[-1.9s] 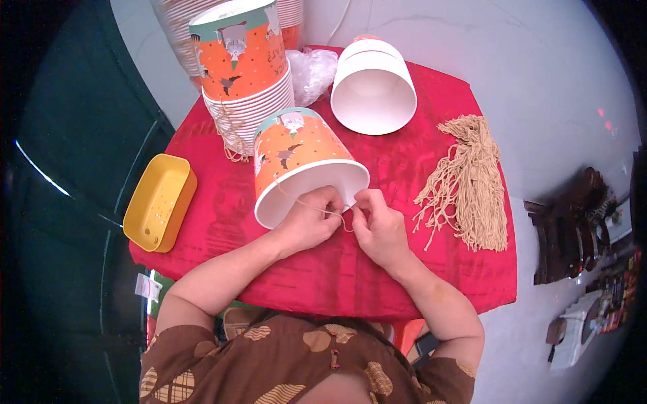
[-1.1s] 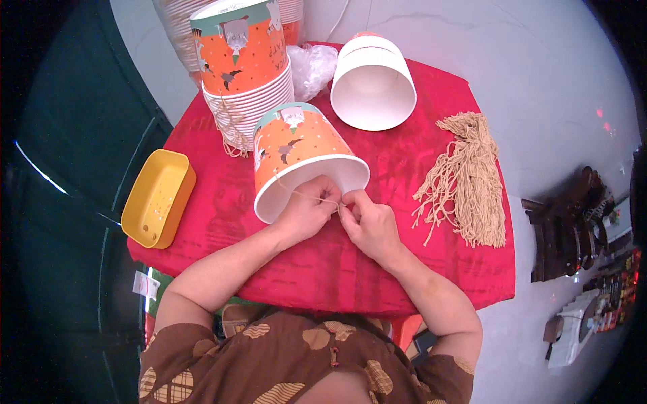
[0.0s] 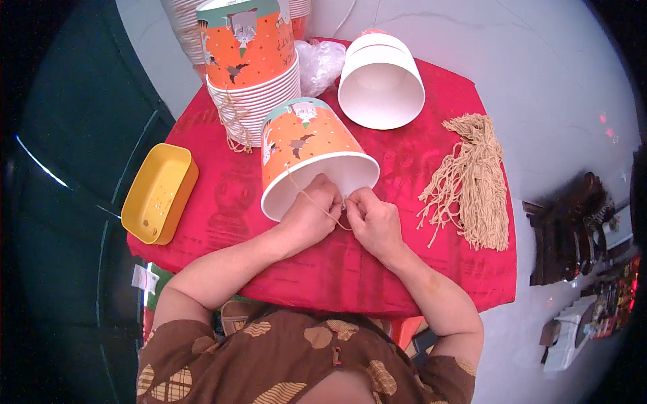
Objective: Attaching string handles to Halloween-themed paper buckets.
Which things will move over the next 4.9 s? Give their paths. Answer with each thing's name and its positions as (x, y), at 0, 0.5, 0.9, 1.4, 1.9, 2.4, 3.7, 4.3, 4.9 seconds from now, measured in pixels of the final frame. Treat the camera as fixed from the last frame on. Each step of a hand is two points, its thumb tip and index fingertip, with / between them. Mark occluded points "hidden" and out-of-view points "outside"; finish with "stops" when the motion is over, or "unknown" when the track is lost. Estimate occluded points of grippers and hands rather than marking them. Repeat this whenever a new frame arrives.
orange Halloween paper bucket: (313, 155) (312, 155) (312, 155) (314, 154) (315, 155) (311, 155) (309, 160) (326, 154) (419, 52)
tan twine string handle: (325, 211) (322, 211) (322, 210) (325, 213) (325, 214) (321, 215) (322, 217) (335, 222) (420, 136)
left hand: (337, 205)/(333, 201) (337, 208)/(334, 205) (338, 206)/(333, 204) (338, 204)/(332, 204) (339, 208)/(334, 209) (331, 210)/(328, 211) (331, 208)/(326, 206) (343, 242)/(354, 209) (329, 6)/(348, 35)
right hand: (349, 204)/(354, 202) (350, 205)/(353, 202) (348, 209)/(349, 204) (350, 207)/(349, 204) (350, 207)/(349, 205) (356, 217)/(361, 213) (365, 221)/(362, 217) (374, 190)/(371, 206) (475, 116)/(463, 134)

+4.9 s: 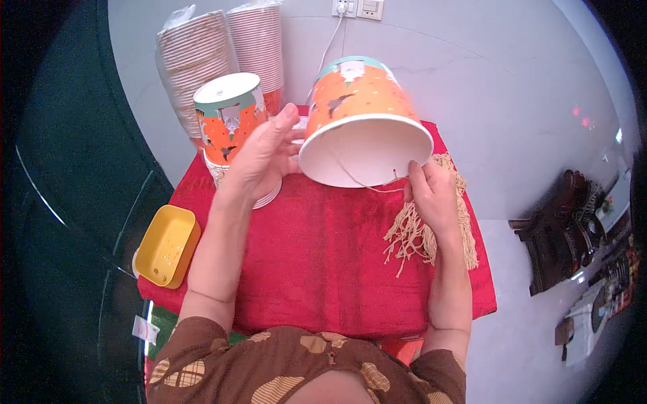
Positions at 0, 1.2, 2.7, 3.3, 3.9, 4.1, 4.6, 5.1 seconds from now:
orange Halloween paper bucket: (362, 121) (337, 124) (358, 140) (332, 129) (335, 128) (337, 127) (342, 159) (339, 203)
tan twine string handle: (370, 188) (345, 206) hidden (381, 150) (354, 203) (351, 199) (387, 196) (368, 245)
left hand: (287, 106)/(306, 118) (282, 107)/(309, 103) (315, 126)/(340, 126) (308, 129)/(307, 121) (291, 116)/(314, 110) (296, 120)/(316, 115) (303, 154)/(323, 150) (299, 210)/(314, 218)
right hand: (411, 163)/(406, 179) (393, 153)/(401, 159) (336, 185)/(344, 184) (338, 184)/(346, 191) (396, 155)/(400, 148) (361, 176)/(360, 166) (320, 214)/(326, 210) (304, 244)/(312, 245)

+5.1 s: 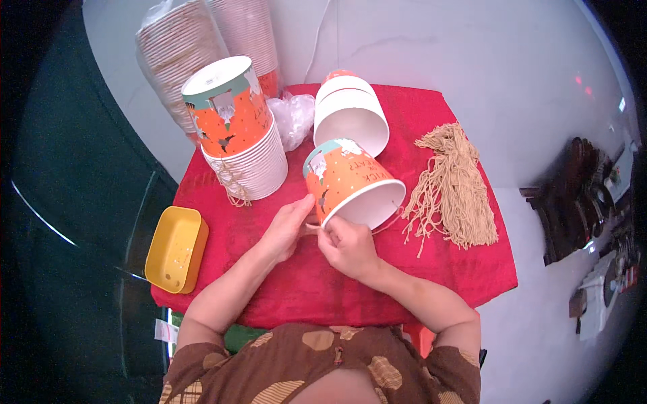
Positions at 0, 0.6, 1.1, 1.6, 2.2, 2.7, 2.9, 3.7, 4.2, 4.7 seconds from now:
orange Halloween paper bucket: (351, 184) (347, 180) (345, 183) (345, 184) (346, 183) (319, 191) (306, 194) (313, 189) (303, 192) (289, 204)
tan twine string handle: (386, 226) (378, 219) (377, 220) (383, 220) (344, 243) (326, 243) (284, 229) (298, 244) (281, 225) (274, 242)
left hand: (309, 195)/(326, 202) (311, 227)/(313, 219) (306, 222)/(310, 225) (299, 219)/(301, 222) (283, 230)/(285, 223) (316, 242)/(319, 236) (327, 242)/(329, 234) (334, 292)/(341, 281) (325, 257)/(328, 245) (331, 253)/(327, 241)
right hand: (318, 232)/(327, 232) (319, 230)/(330, 233) (325, 235)/(326, 233) (335, 229)/(330, 223) (401, 203)/(404, 197) (360, 211)/(363, 220) (345, 220)/(348, 232) (352, 218)/(354, 237) (344, 224)/(351, 236) (334, 234)/(345, 242)

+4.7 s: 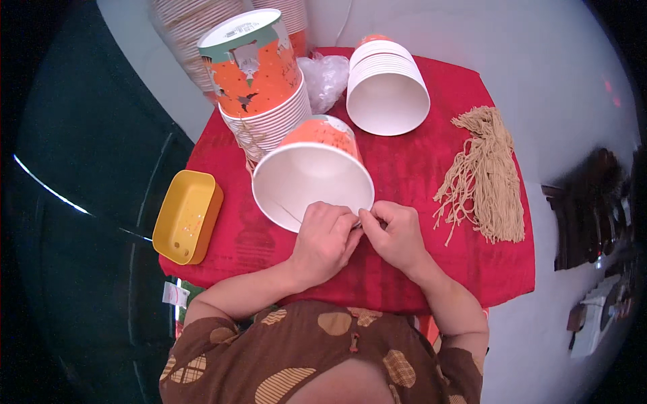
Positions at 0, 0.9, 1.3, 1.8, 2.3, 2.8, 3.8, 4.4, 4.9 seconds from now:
orange Halloween paper bucket: (314, 174) (311, 180) (329, 181) (356, 183) (359, 182) (361, 184) (353, 191) stops
orange Halloween paper bucket: (252, 63) (252, 63) (252, 63) (250, 64) (255, 62) (255, 60) (256, 62) (256, 62) (214, 20)
tan twine string handle: (296, 218) (362, 240) (356, 247) (348, 256) (351, 254) (361, 248) (373, 239) stops
left hand: (357, 233)/(355, 221) (354, 228)/(354, 222) (345, 264)/(339, 244) (237, 50)/(179, 32) (255, 37)/(200, 23) (252, 30)/(197, 23) (256, 36)/(209, 25) (261, 45)/(216, 26) outside/(161, 10)
right hand: (363, 213)/(373, 222) (364, 221)/(375, 222) (382, 198)/(389, 207) (401, 185)/(408, 161) (401, 187)/(402, 173) (402, 192)/(402, 183) (326, 124)/(289, 103) (312, 119)/(291, 107) (317, 125)/(293, 107)

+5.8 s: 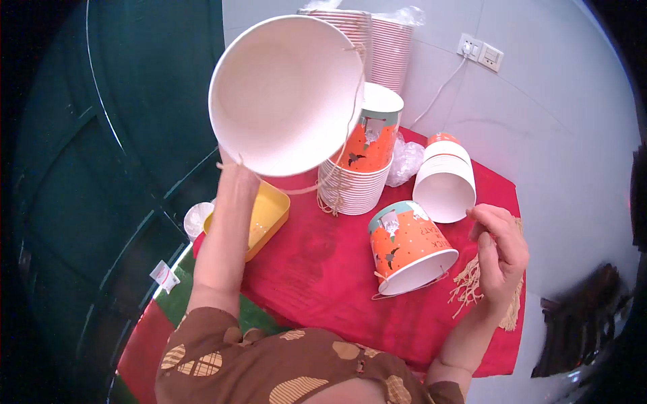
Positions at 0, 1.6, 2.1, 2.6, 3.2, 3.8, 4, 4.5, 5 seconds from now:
orange Halloween paper bucket: hidden (390, 217) hidden hidden hidden (373, 208) (369, 203) (316, 185) (235, 116)
right hand: (481, 236)/(476, 214) (445, 268)/(449, 232) (378, 243)/(372, 209) (384, 214)/(389, 191) (376, 251)/(373, 233) (340, 254)/(336, 220) (367, 228)/(358, 187) (447, 222)/(432, 196) (473, 234)/(465, 243)

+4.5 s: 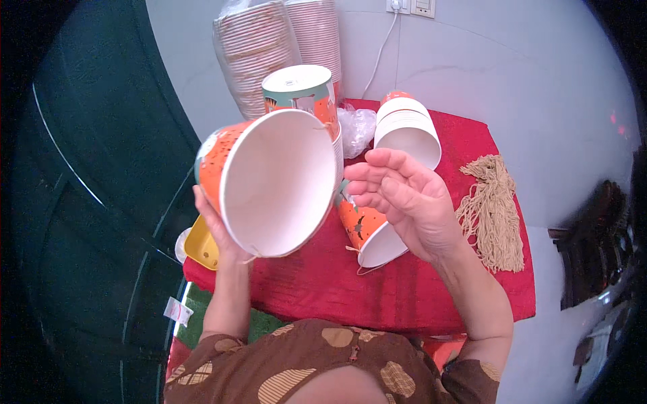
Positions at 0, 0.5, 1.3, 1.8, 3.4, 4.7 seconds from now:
orange Halloween paper bucket: (267, 180) (180, 141) (241, 66) (281, 56) (299, 94) (303, 102)
left hand: (193, 189)/(229, 160) (126, 153)/(140, 137) (193, 54)/(190, 49) (253, 30)/(232, 25) (306, 73)/(257, 57) (308, 83)/(261, 66)
right hand: (388, 178)/(368, 155) (435, 183)/(431, 194) (472, 199)/(469, 193) (472, 200)/(465, 211) (465, 205)/(463, 199) (464, 204)/(462, 199)

